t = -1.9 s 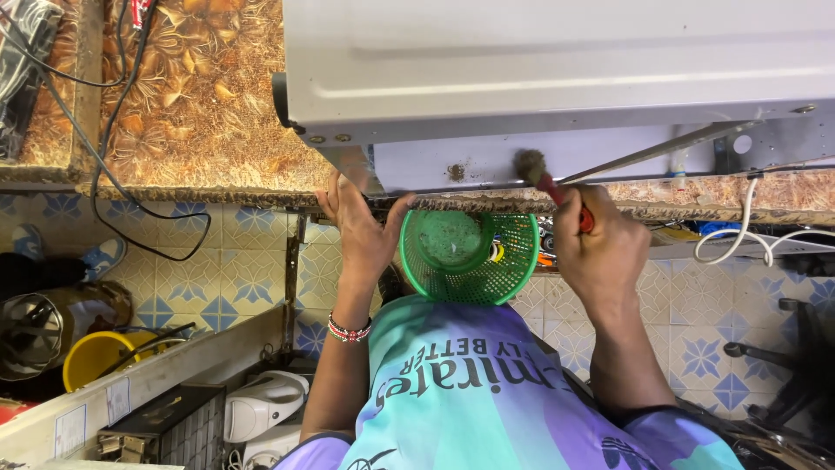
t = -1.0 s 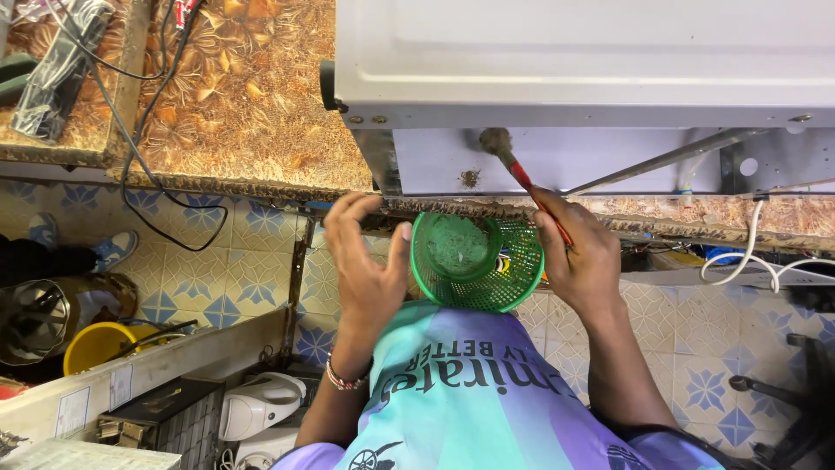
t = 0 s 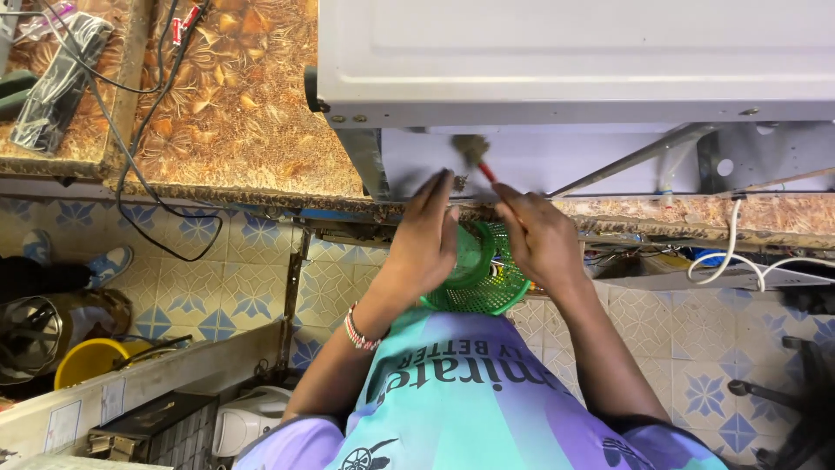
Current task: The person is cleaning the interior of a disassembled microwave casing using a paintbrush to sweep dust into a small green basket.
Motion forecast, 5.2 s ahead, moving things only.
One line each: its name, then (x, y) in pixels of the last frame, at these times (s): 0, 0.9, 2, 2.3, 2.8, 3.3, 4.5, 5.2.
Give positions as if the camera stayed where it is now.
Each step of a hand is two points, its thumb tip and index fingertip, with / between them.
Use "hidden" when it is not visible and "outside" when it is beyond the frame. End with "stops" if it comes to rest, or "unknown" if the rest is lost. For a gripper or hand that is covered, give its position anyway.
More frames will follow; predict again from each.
red-handled paintbrush: (491, 175) (544, 192) (567, 203) (542, 200) (496, 190) (482, 187) (469, 175) (471, 252)
green plastic mesh basket: (472, 265) (472, 265) (472, 265) (472, 265) (472, 265) (461, 259) (443, 256) (436, 258)
left hand: (449, 211)/(454, 170) (454, 178)/(457, 189) (465, 276)/(461, 272) (471, 275)/(477, 265) (459, 288)/(472, 268) (428, 275)/(427, 260) (408, 283)/(411, 293) (401, 291)/(404, 300)
right hand: (497, 211)/(494, 191) (573, 213)/(561, 198) (605, 227)/(591, 211) (572, 220)/(561, 204) (522, 197)/(511, 192) (507, 192)/(495, 186) (512, 145)/(488, 163) (495, 262)/(485, 253)

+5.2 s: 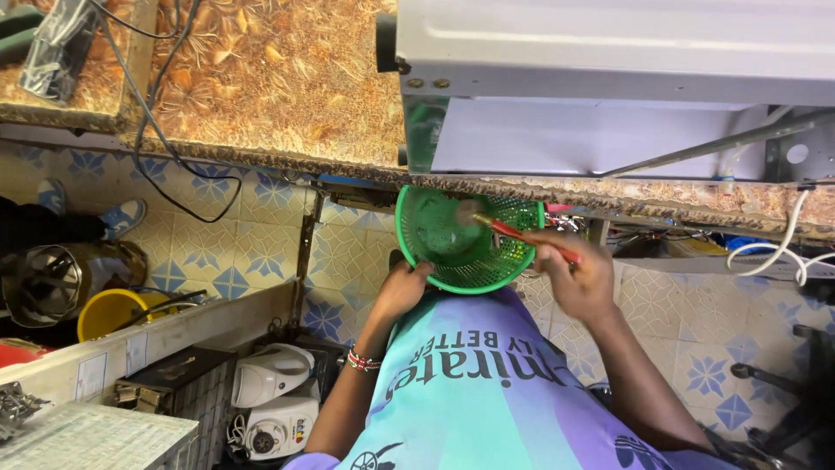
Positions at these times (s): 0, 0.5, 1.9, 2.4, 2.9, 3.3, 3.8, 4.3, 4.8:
red-handled paintbrush: (514, 232) (533, 240) (501, 154) (500, 153) (521, 144) (536, 152) (534, 218) (551, 219) (558, 229)
right hand: (540, 245)/(529, 235) (552, 231)/(546, 230) (527, 142)/(515, 142) (522, 143)/(512, 147) (553, 146)/(541, 139) (567, 130)/(554, 149) (551, 212)/(544, 221) (540, 228)/(537, 217) (570, 244)/(557, 239)

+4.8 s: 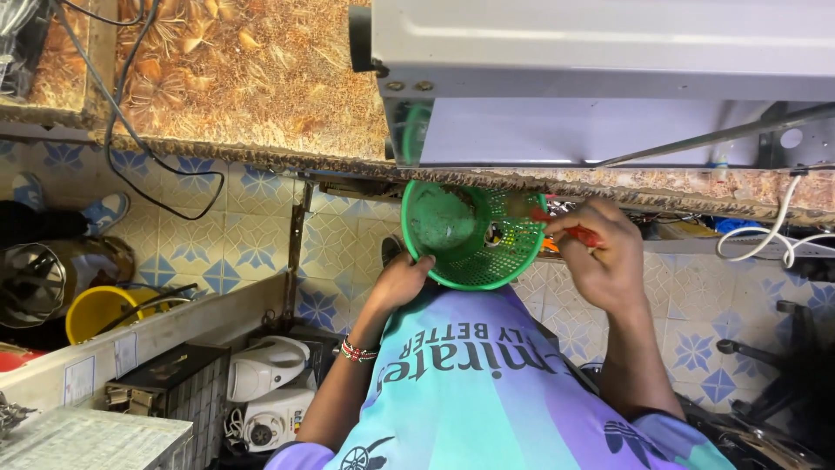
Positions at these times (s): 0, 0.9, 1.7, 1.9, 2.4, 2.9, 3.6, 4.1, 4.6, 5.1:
red-handled paintbrush: (553, 221) (510, 126) (562, 141) (559, 138) (528, 126) (486, 138) (548, 173) (510, 213) (524, 219) (506, 129)
right hand: (565, 235)/(552, 231) (505, 151)/(512, 133) (596, 138)/(576, 143) (597, 95)/(574, 124) (582, 84)/(557, 106) (499, 135)/(491, 134) (587, 149)/(564, 171) (521, 228)/(512, 220) (552, 234)/(547, 229) (518, 150)/(516, 132)

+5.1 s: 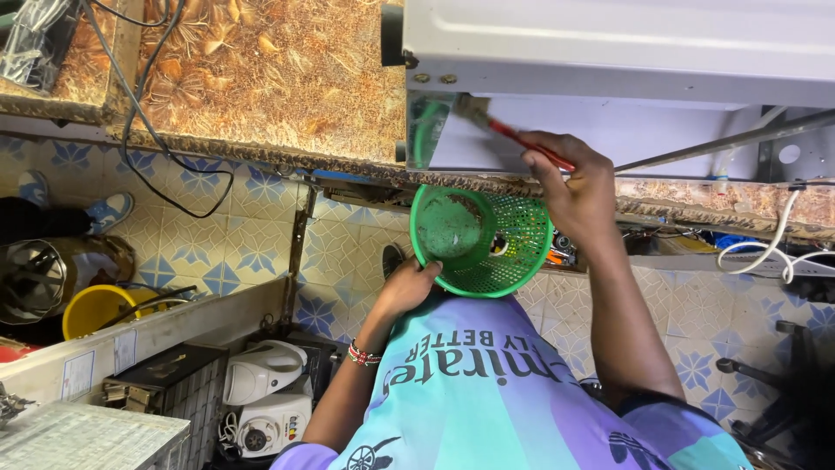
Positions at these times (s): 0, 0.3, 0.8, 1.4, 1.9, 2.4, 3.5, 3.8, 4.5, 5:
red-handled paintbrush: (514, 134) (533, 148) (550, 174) (525, 211) (555, 149) (519, 127) (509, 117) (510, 148) (520, 148) (535, 214)
green plastic mesh basket: (481, 239) (476, 238) (476, 237) (482, 238) (479, 237) (480, 236) (480, 238) (472, 235) (467, 233) (464, 231)
right hand: (525, 155)/(524, 137) (558, 118)/(548, 141) (582, 157)/(574, 173) (539, 211)/(537, 207) (584, 131)/(565, 153) (556, 85)/(531, 106) (519, 136)/(515, 116) (550, 142)/(530, 138) (557, 118)/(535, 136) (567, 202)/(549, 222)

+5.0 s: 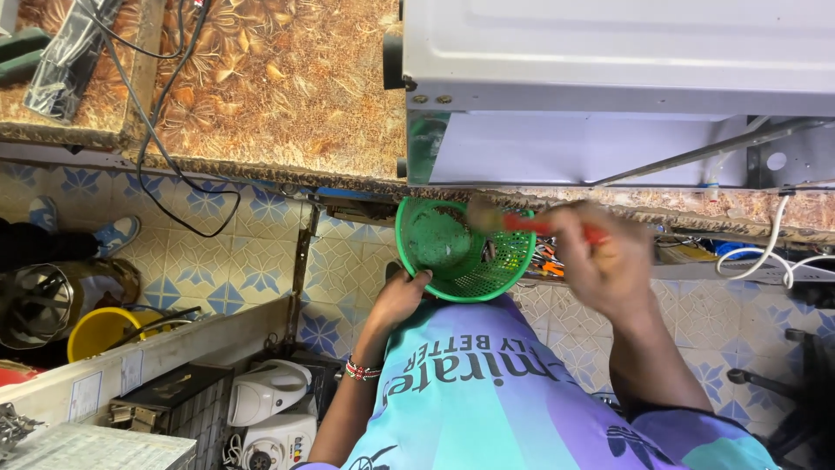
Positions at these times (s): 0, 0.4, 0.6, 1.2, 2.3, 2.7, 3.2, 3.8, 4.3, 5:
red-handled paintbrush: (532, 225) (524, 224) (550, 159) (533, 199) (528, 159) (577, 171) (511, 155) (511, 222) (485, 158) (567, 168)
green plastic mesh basket: (466, 245) (473, 248) (472, 246) (472, 249) (469, 249) (469, 248) (484, 251) (474, 250) (485, 254) (476, 250)
left hand: (434, 275)/(433, 282) (436, 277)/(434, 284) (437, 275)/(435, 282) (438, 279)/(436, 283) (429, 281)/(434, 287) (427, 277)/(430, 289) (442, 280)/(444, 289) (443, 278)/(441, 293) (446, 280)/(446, 294) (443, 278)/(440, 291)
right hand: (562, 212)/(546, 231) (547, 217)/(540, 226) (558, 164)/(553, 159) (579, 160)/(541, 196) (555, 121)/(534, 142) (593, 147)/(594, 180) (554, 113)/(525, 141) (535, 215)/(525, 211) (508, 122)/(493, 159) (603, 137)/(576, 162)

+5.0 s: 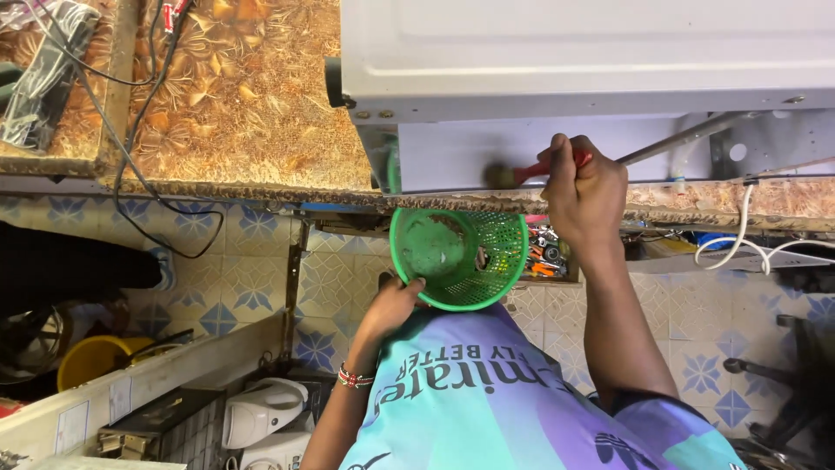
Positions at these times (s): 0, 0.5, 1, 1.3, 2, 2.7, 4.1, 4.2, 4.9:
red-handled paintbrush: (534, 170) (498, 198) (503, 208) (469, 157) (515, 209) (559, 153) (467, 150) (459, 167) (536, 218)
left hand: (427, 284)/(426, 297) (431, 288)/(431, 292) (407, 302)/(411, 295) (422, 287)/(432, 293) (430, 280)/(426, 284) (429, 282)/(430, 279) (426, 286)/(430, 294) stops
right hand: (566, 139)/(543, 164) (517, 163)/(510, 205) (543, 183)/(522, 196) (489, 129)/(477, 162) (510, 207)/(499, 207) (543, 156)/(553, 148) (493, 143)/(480, 144) (489, 144)/(472, 155) (580, 217)/(556, 214)

